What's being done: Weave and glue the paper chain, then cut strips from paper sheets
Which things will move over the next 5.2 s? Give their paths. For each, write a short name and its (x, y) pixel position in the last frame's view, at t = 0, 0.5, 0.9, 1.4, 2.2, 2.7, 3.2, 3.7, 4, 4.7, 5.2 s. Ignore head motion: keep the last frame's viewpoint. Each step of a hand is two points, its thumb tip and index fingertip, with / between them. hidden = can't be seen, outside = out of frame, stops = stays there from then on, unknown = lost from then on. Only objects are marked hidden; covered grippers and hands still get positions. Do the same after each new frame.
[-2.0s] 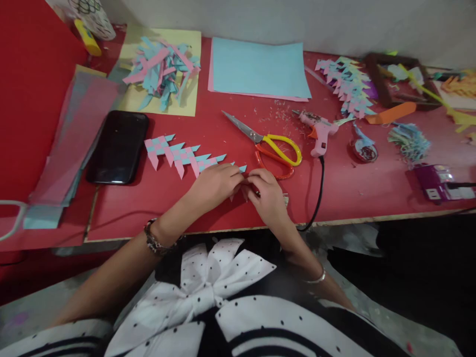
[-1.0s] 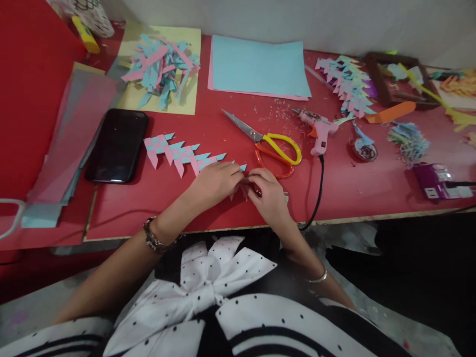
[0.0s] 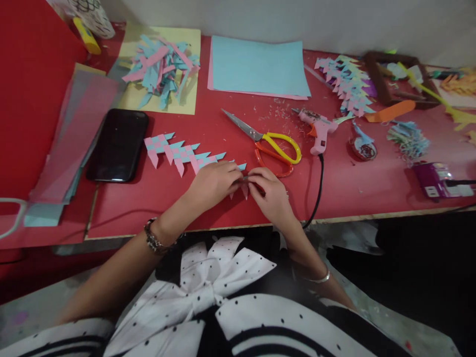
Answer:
left hand: (239, 184)/(237, 182) (238, 181)/(236, 183) (237, 182)/(236, 183) (228, 185)/(239, 182) (229, 183)/(239, 183) (227, 183)/(236, 189) (226, 185)/(234, 190) (227, 184)/(235, 189) (227, 185)/(235, 188) (226, 185)/(235, 188) (221, 186)/(233, 165)
right hand: (250, 183)/(242, 186) (253, 186)/(242, 183) (251, 189)/(239, 188) (252, 192)/(238, 186) (266, 182)/(260, 184) (257, 178)/(255, 182) (241, 180)/(238, 187) (253, 184)/(240, 179) (249, 187)/(236, 183) (252, 192)/(234, 183) (259, 183)/(253, 175)

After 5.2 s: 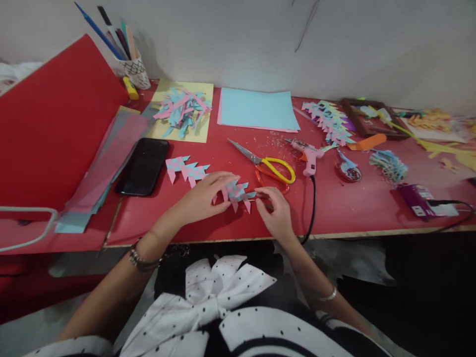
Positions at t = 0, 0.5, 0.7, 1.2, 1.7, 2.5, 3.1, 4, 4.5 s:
pink and blue woven paper chain: (207, 177) (209, 181) (207, 181) (210, 178) (226, 101) (227, 84) (235, 78) (231, 80) (377, 7)
left hand: (227, 200)/(237, 183) (198, 200)/(203, 169) (190, 204)/(179, 162) (175, 201)/(174, 175) (154, 174)/(146, 143) (226, 139)/(228, 153) (229, 154)/(229, 146) (231, 146)/(227, 150) (246, 177)/(254, 182)
right hand: (259, 198)/(254, 191) (226, 200)/(223, 190) (209, 206)/(213, 179) (223, 179)/(217, 178) (235, 123)/(229, 131) (229, 36)/(225, 59) (239, 32)/(232, 54) (237, 51)/(233, 68) (356, 22)/(296, 33)

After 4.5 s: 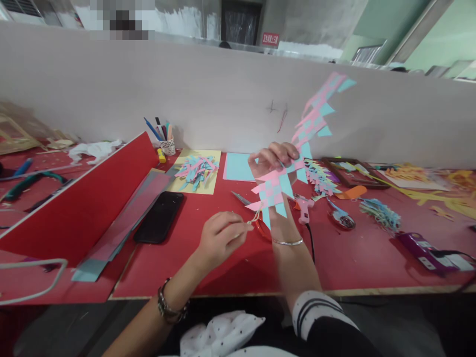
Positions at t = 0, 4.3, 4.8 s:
pink and blue woven paper chain: (299, 144) (310, 165) (308, 168)
left hand: (244, 226)/(250, 231) (233, 221)/(238, 228) (234, 225)/(241, 231)
right hand: (294, 145)/(267, 146) (308, 179)/(309, 175) (320, 178)/(323, 180)

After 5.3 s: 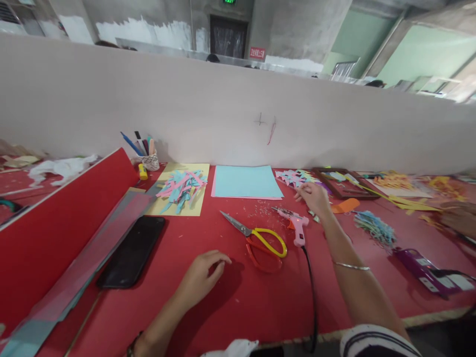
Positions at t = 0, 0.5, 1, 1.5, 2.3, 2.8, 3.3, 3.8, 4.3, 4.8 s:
stack of blue and pink paper sheets: (245, 181) (245, 181) (245, 181) (247, 180) (245, 168) (235, 147) (191, 276) (179, 288) (204, 277) (207, 273)
bundle of long colored paper strips: (92, 256) (92, 256) (92, 256) (92, 256) (92, 256) (92, 256) (92, 256) (92, 256) (92, 256) (105, 240)
left hand: (222, 261)/(230, 268) (217, 260)/(227, 263) (177, 277)/(187, 270) (165, 281)/(170, 274) (167, 281)/(171, 277) (168, 280)/(170, 270) (129, 271)/(149, 278) (143, 299)/(139, 310) (154, 259)/(156, 259) (96, 262)/(78, 260)
right hand: (293, 185)/(299, 194) (254, 201)/(258, 203) (240, 198)/(239, 196) (232, 195)/(233, 190) (243, 172)/(243, 176) (242, 167)/(241, 170) (192, 330)/(197, 317) (233, 274)/(228, 266) (228, 289)/(220, 260) (226, 290)/(220, 263)

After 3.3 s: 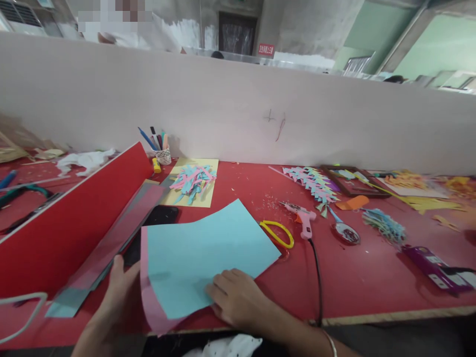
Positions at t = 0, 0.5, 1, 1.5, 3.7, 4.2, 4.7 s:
stack of blue and pink paper sheets: (205, 260) (198, 268) (214, 263) (218, 271) stops
bundle of long colored paper strips: (115, 241) (115, 241) (115, 241) (126, 225) (126, 227) (125, 229) (121, 219)
left hand: (151, 250)/(166, 260) (164, 274)/(159, 285) (172, 242)/(172, 244) (120, 243)/(104, 241) (121, 239)/(117, 249) (126, 239)/(110, 251) unknown
right hand: (206, 306)/(210, 296) (243, 260)/(238, 253) (238, 274)/(230, 248) stops

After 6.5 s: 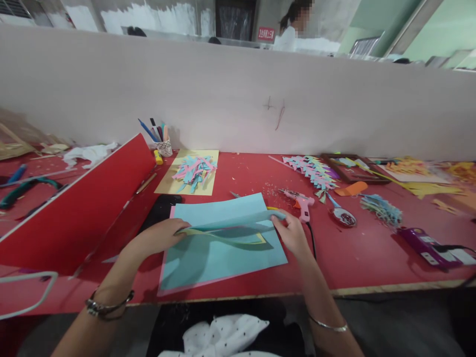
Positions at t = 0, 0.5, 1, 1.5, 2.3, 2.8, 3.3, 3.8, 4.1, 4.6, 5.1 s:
bundle of long colored paper strips: (227, 231) (216, 231) (219, 235) (211, 237) (218, 253) (218, 237) (218, 237) (217, 252) (218, 252) (220, 241) (228, 234)
left hand: (188, 233)/(190, 239) (194, 233)/(199, 232) (187, 244)/(195, 241) (163, 262)/(165, 253) (177, 257)/(174, 248) (173, 248)/(163, 225) (181, 256)/(179, 247) (177, 261)/(179, 252) (182, 260)/(187, 252) (180, 247)/(183, 255) (200, 246)/(197, 215)
right hand: (270, 217)/(264, 215) (260, 232)/(261, 202) (250, 227)/(248, 232) (258, 232)/(252, 229) (264, 235)/(259, 235) (272, 219)/(272, 209) (270, 218)/(268, 217) (267, 236)/(264, 224) (265, 236)/(262, 220) (266, 229)/(264, 228) (263, 221)/(263, 222)

